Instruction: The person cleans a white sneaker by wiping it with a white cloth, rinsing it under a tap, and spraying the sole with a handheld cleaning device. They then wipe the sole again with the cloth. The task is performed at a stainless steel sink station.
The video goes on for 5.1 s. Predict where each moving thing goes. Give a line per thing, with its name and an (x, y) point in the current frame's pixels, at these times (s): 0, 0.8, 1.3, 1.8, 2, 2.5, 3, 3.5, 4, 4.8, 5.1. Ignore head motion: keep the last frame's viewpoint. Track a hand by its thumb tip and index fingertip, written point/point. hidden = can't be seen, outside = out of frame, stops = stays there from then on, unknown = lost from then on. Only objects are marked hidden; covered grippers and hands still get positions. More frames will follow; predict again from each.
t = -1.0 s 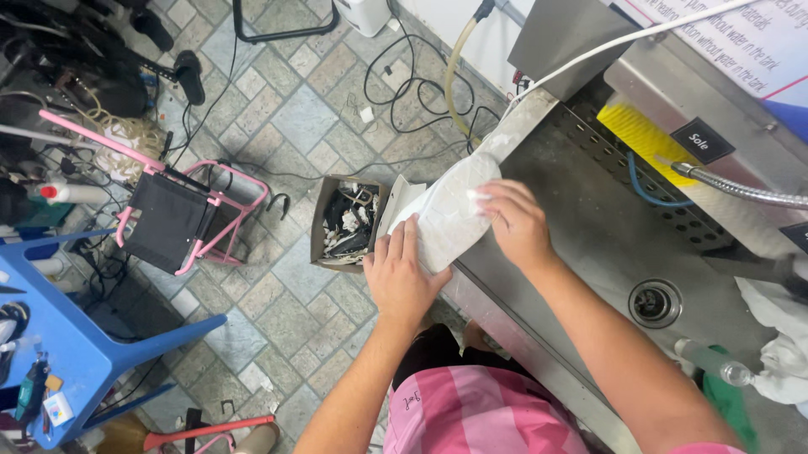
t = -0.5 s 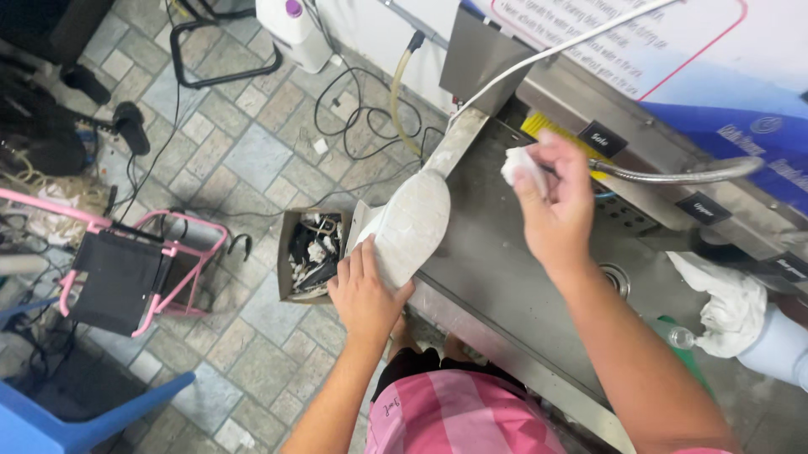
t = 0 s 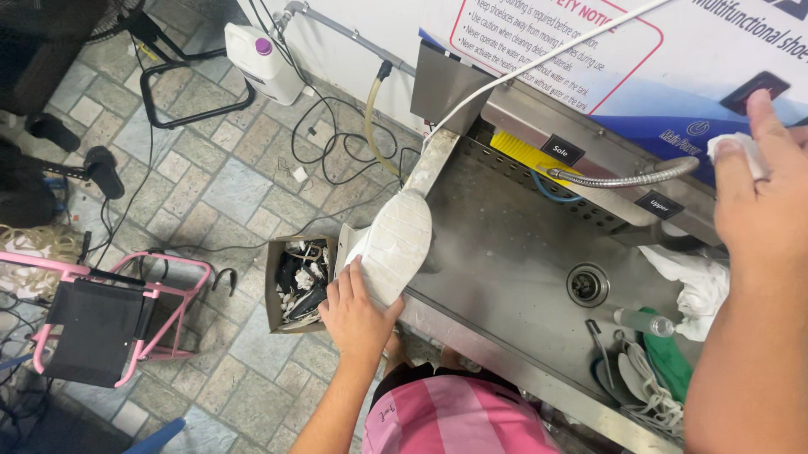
white sneaker: (393, 248) (398, 258) (398, 256) (392, 255) (387, 258) (389, 251) (390, 258) (393, 250) (389, 259) (379, 270) (380, 270)
small white cloth: (739, 154) (686, 243) (443, 222) (416, 236) (407, 228) (386, 245) (411, 221) (400, 264) (412, 239) (399, 246) (388, 275)
left hand: (400, 299)/(354, 257) (393, 310)/(360, 259) (393, 308)/(356, 262) (395, 307)/(354, 261) (395, 308)/(353, 261) (393, 307)/(352, 259) (392, 308)/(351, 260) (392, 305)/(353, 260) (380, 316)/(343, 264) (387, 324)/(332, 291) (389, 325)/(336, 290)
right hand: (726, 141)/(757, 97) (738, 240)/(677, 226) (445, 232)/(456, 211) (408, 251)/(413, 230) (402, 243)/(402, 227) (392, 245)/(393, 237) (410, 243)/(410, 234) (416, 265)/(406, 264) (426, 243)/(411, 243) (404, 260)/(396, 251) (398, 280)/(389, 270)

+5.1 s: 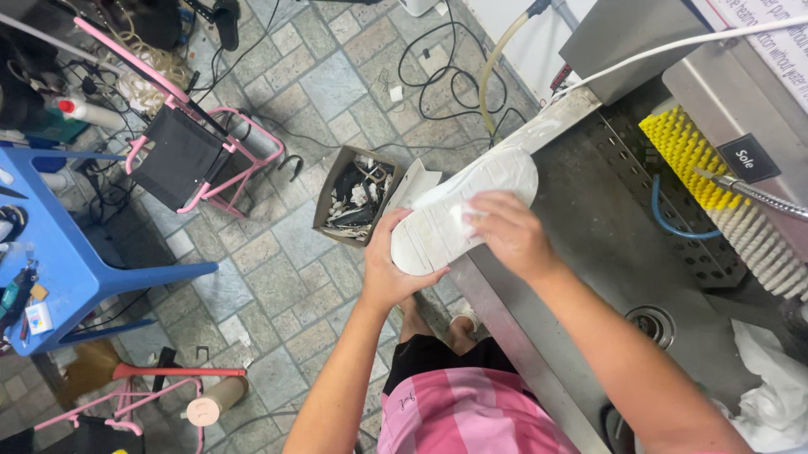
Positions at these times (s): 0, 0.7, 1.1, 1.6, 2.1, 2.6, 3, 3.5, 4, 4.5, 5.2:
white sneaker: (460, 209) (464, 210) (466, 205) (468, 204) (465, 202) (467, 206) (467, 208) (472, 206) (467, 204) (474, 200) (468, 202)
small white cloth: (465, 218) (477, 230) (450, 200) (447, 201) (458, 232) (453, 211) (448, 201) (430, 202) (445, 209) (436, 198) (440, 231)
left hand: (445, 269)/(406, 211) (441, 266)/(418, 200) (427, 249)/(417, 185) (432, 251)/(420, 190) (432, 247)/(422, 190) (435, 253)/(423, 194) (433, 251)/(422, 194) (440, 245)/(420, 196) (424, 255)/(416, 193) stops
right hand: (471, 228)/(468, 214) (482, 243)/(476, 229) (452, 216)/(448, 204) (455, 212)/(447, 203) (459, 230)/(457, 227) (453, 218)/(454, 219) (451, 210)/(451, 211) (435, 213)/(438, 214) (447, 220)/(451, 204) (437, 216)/(437, 210) (438, 232)/(440, 233)

